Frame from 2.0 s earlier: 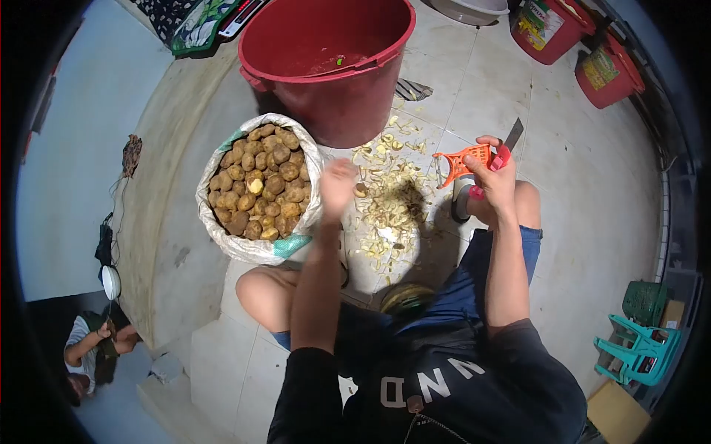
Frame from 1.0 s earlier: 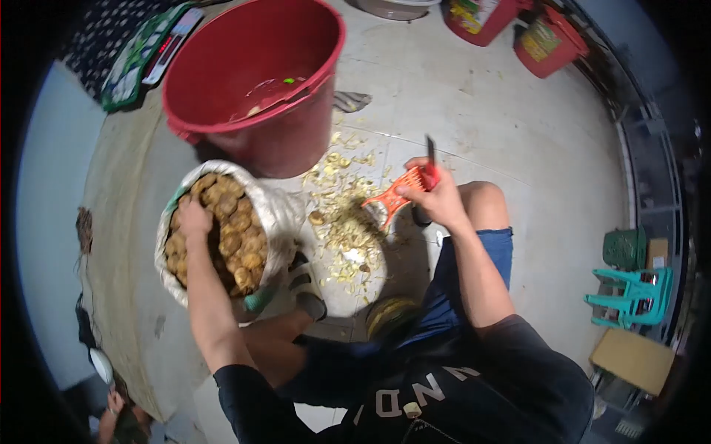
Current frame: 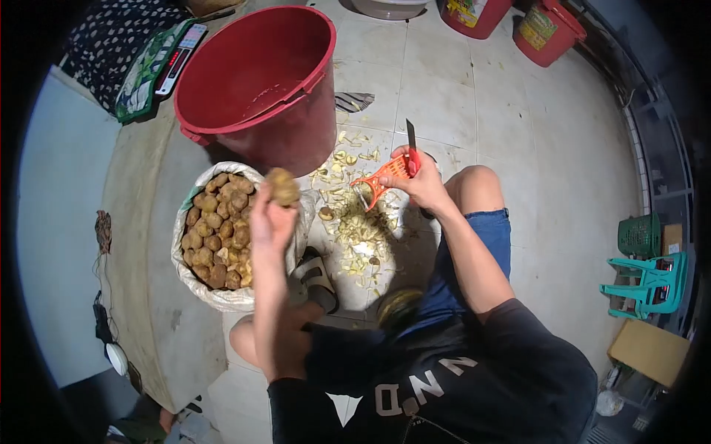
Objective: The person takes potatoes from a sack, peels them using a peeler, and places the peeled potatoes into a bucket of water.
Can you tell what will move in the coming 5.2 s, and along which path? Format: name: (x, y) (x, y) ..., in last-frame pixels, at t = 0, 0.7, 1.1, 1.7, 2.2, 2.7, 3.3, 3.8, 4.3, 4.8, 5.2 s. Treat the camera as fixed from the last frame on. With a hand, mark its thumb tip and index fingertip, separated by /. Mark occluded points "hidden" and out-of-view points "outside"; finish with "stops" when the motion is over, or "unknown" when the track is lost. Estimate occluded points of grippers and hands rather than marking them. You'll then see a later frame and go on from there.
orange peeler: (381, 179) (369, 209) (375, 204) (384, 185) (378, 199) (381, 195) (382, 191) (383, 188) (384, 186) (383, 183) (375, 206)
red-handled knife: (413, 155) (390, 174) (400, 168) (411, 157) (404, 167) (410, 162) (413, 162) (414, 159) (415, 159) (415, 155) (404, 168)
oval potato: (282, 186) (352, 237) (353, 234) (350, 234) (359, 238) (344, 235) (343, 238) (343, 236) (342, 235) (348, 238) (354, 240)
left hand: (265, 187)/(272, 173) (355, 251)/(349, 216) (354, 253)/(351, 211) (348, 256)/(350, 215) (358, 262)/(357, 221) (347, 258)/(346, 213) (342, 258)/(346, 215) (341, 255)/(345, 212) (339, 255)/(343, 211) (347, 259)/(351, 213) (357, 254)/(352, 216)
right hand: (382, 178)/(396, 159) (366, 216)/(369, 186) (370, 209)/(378, 181) (376, 193)/(385, 168) (376, 206)/(383, 180) (380, 196)/(385, 175) (377, 194)/(383, 171) (380, 188)/(388, 166) (379, 191)/(386, 168) (379, 184)/(389, 162) (373, 211)/(378, 181)

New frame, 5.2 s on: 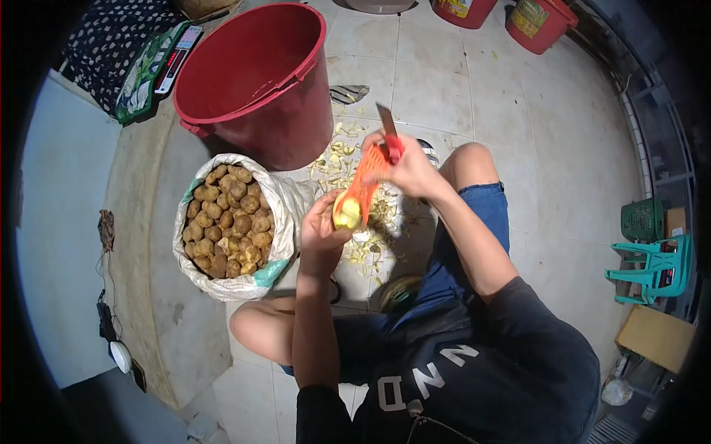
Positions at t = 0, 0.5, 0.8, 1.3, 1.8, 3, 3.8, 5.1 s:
orange peeler: (366, 178) (370, 191) (376, 166) (376, 159) (373, 164) (365, 186) (371, 193) (358, 184)
red-handled knife: (392, 140) (390, 144) (406, 131) (404, 129) (403, 130) (401, 143) (397, 150) (406, 145)
oval potato: (347, 212) (355, 220) (340, 211) (339, 217) (341, 214) (340, 209) (352, 222) (325, 204)
left hand: (349, 225)/(345, 190) (362, 244)/(351, 197) (340, 231)/(340, 191) (349, 225)/(342, 194) (350, 225)/(341, 194) (338, 231)/(336, 192) (357, 241)/(330, 191) (315, 225)/(315, 190)
right hand: (364, 183)/(368, 153) (366, 187)/(369, 157) (373, 165)/(378, 143) (368, 159)/(375, 135) (370, 164)/(375, 139) (365, 185)/(369, 154) (368, 192)/(366, 159) (361, 177)/(368, 148)

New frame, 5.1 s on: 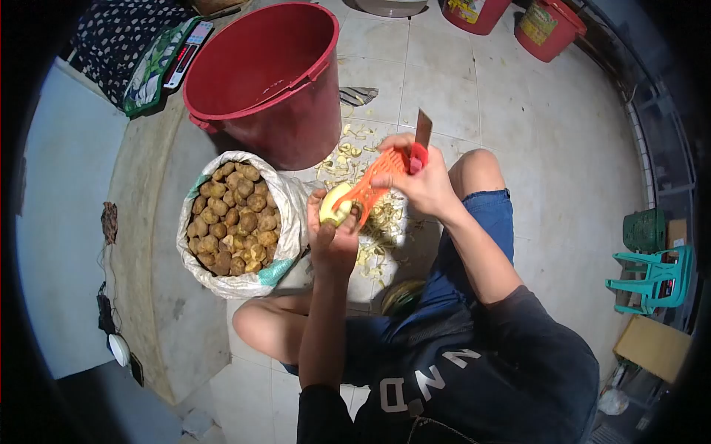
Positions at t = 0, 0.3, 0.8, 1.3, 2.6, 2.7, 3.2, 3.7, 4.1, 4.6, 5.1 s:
orange peeler: (370, 186) (370, 180) (360, 191) (377, 169) (367, 193) (373, 174) (384, 158) (401, 157) (388, 174) (377, 173) (368, 176)
red-handled knife: (419, 150) (420, 151) (395, 161) (410, 139) (391, 155) (400, 141) (416, 135) (422, 133) (406, 146) (390, 150) (384, 146)
oval potato: (337, 205) (336, 202) (327, 222) (335, 225) (349, 220) (350, 221) (338, 217) (212, 68) hidden hidden hidden
left hand: (327, 226)/(327, 191) (319, 225)/(334, 186) (312, 209)/(321, 208) (316, 211)/(328, 212) (331, 205)/(342, 209) (333, 205)/(343, 210) (330, 206)/(342, 210) (260, 98)/(275, 98) (224, 201)/(221, 200) (222, 186)/(213, 184) (253, 179)/(243, 160)
right hand: (374, 180)/(382, 151) (371, 177)/(383, 147) (359, 190)/(365, 164) (375, 173)/(379, 152) (367, 180)/(369, 158) (371, 168)/(375, 150) (386, 152)/(393, 136) (401, 155)/(408, 138) (392, 164)/(395, 146) (380, 164)/(384, 148) (371, 170)/(379, 151)

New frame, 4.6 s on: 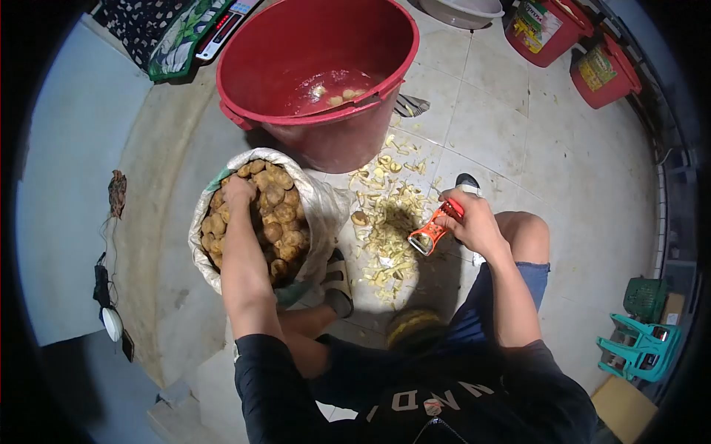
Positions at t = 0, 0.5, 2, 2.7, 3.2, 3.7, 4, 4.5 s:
orange peeler: (433, 229) (424, 231) (402, 268) (409, 263) (400, 272) (401, 272) (407, 267) (398, 281)
red-handled knife: (453, 206) (450, 203) (409, 245) (409, 238) (412, 246) (409, 244) (419, 238) (395, 262)
knobbly potato: hidden (285, 186) (365, 231) (374, 235) (346, 226) (363, 231) (358, 229) (367, 230)
left hand: (247, 185)/(237, 180) (293, 208)/(283, 179) (382, 273)/(365, 241) (389, 278)/(375, 243) (358, 263)/(350, 229) (371, 269)/(369, 236) (370, 263)/(363, 238) (378, 267)/(371, 242)
right hand: (439, 220)/(447, 202) (430, 226)/(441, 206) (412, 260)/(413, 240) (423, 248)/(417, 237) (410, 264)/(410, 241) (406, 266)/(409, 246) (413, 258)/(423, 242) (413, 270)/(407, 250)

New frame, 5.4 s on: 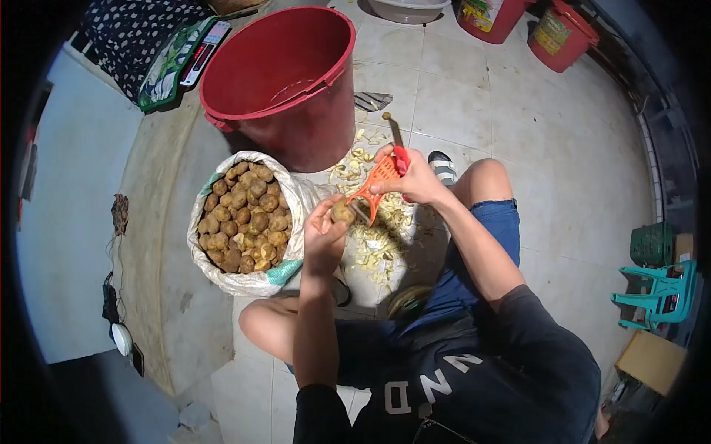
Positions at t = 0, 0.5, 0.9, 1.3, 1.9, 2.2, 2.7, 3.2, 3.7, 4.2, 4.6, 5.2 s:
orange peeler: (372, 185) (366, 193) (415, 149) (460, 123) (449, 132) (442, 131) (415, 155) (387, 200) (394, 186) (389, 193) (398, 171) (392, 199)
red-handled knife: (400, 151) (386, 156) (450, 129) (496, 110) (479, 120) (464, 124) (444, 129) (407, 162) (423, 153) (416, 155) (428, 145) (415, 159)
knobbly potato: (343, 212) (340, 180) (377, 159) (377, 159) (377, 173) (377, 178) (388, 169) (370, 221) (359, 221) (367, 217) (364, 215) (377, 223)
left hand: (344, 221)/(341, 195) (338, 201)/(348, 190) (278, 207)/(274, 203) (356, 195)/(345, 173) (386, 171)/(388, 166) (382, 181)/(379, 177) (380, 169)/(386, 156) (371, 236)/(363, 205) (359, 237)/(359, 206) (364, 233)/(361, 201) (366, 232)/(362, 201) (378, 240)/(373, 208)
right hand: (371, 190)/(378, 165) (370, 191)/(372, 166) (414, 147)/(424, 130) (461, 115)/(469, 105) (453, 128)/(461, 121) (445, 130)/(451, 118) (416, 156)/(424, 140) (386, 202)/(390, 177) (392, 189)/(399, 165) (387, 196)/(392, 170) (393, 184)/(399, 160) (392, 200)/(393, 173)

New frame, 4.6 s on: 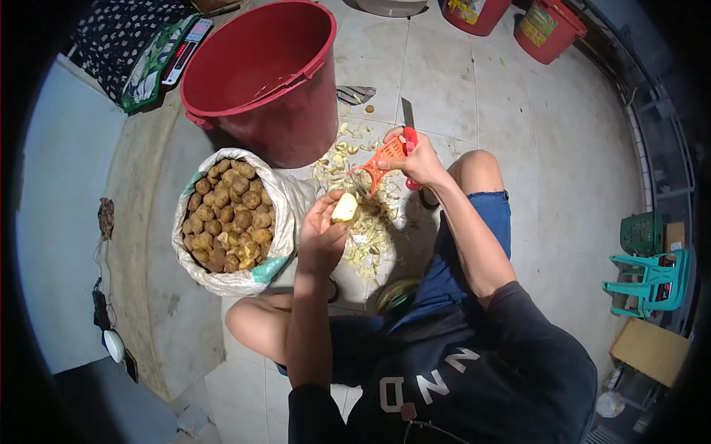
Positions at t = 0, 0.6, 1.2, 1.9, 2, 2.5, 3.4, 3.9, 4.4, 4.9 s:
orange peeler: (380, 162) (374, 191) (371, 187) (382, 170) (377, 173) (375, 170) (370, 187) (366, 183) (382, 163) (343, 198)
red-handled knife: (410, 134) (396, 149) (395, 146) (410, 136) (401, 139) (401, 140) (397, 145) (398, 145) (413, 134) (376, 158)
knobbly potato: (345, 208) (359, 216) (347, 209) (343, 211) (347, 210) (344, 208) (346, 210) (343, 206) (337, 206) (321, 221)
left hand: (347, 225)/(343, 194) (360, 233)/(355, 200) (346, 226)/(341, 193) (346, 230)/(339, 195) (349, 231)/(339, 195) (348, 227)/(340, 192) (350, 229)/(342, 195) (343, 220)/(338, 188) (336, 219)/(335, 191) (296, 209)/(320, 211)
right hand: (375, 175)/(380, 151) (373, 192)/(374, 164) (369, 189)/(372, 161) (375, 178)/(380, 152) (374, 175)/(380, 151) (370, 181)/(376, 156) (369, 190)/(371, 160) (365, 185)/(370, 157) (380, 163)/(387, 143) (345, 191)/(349, 166)

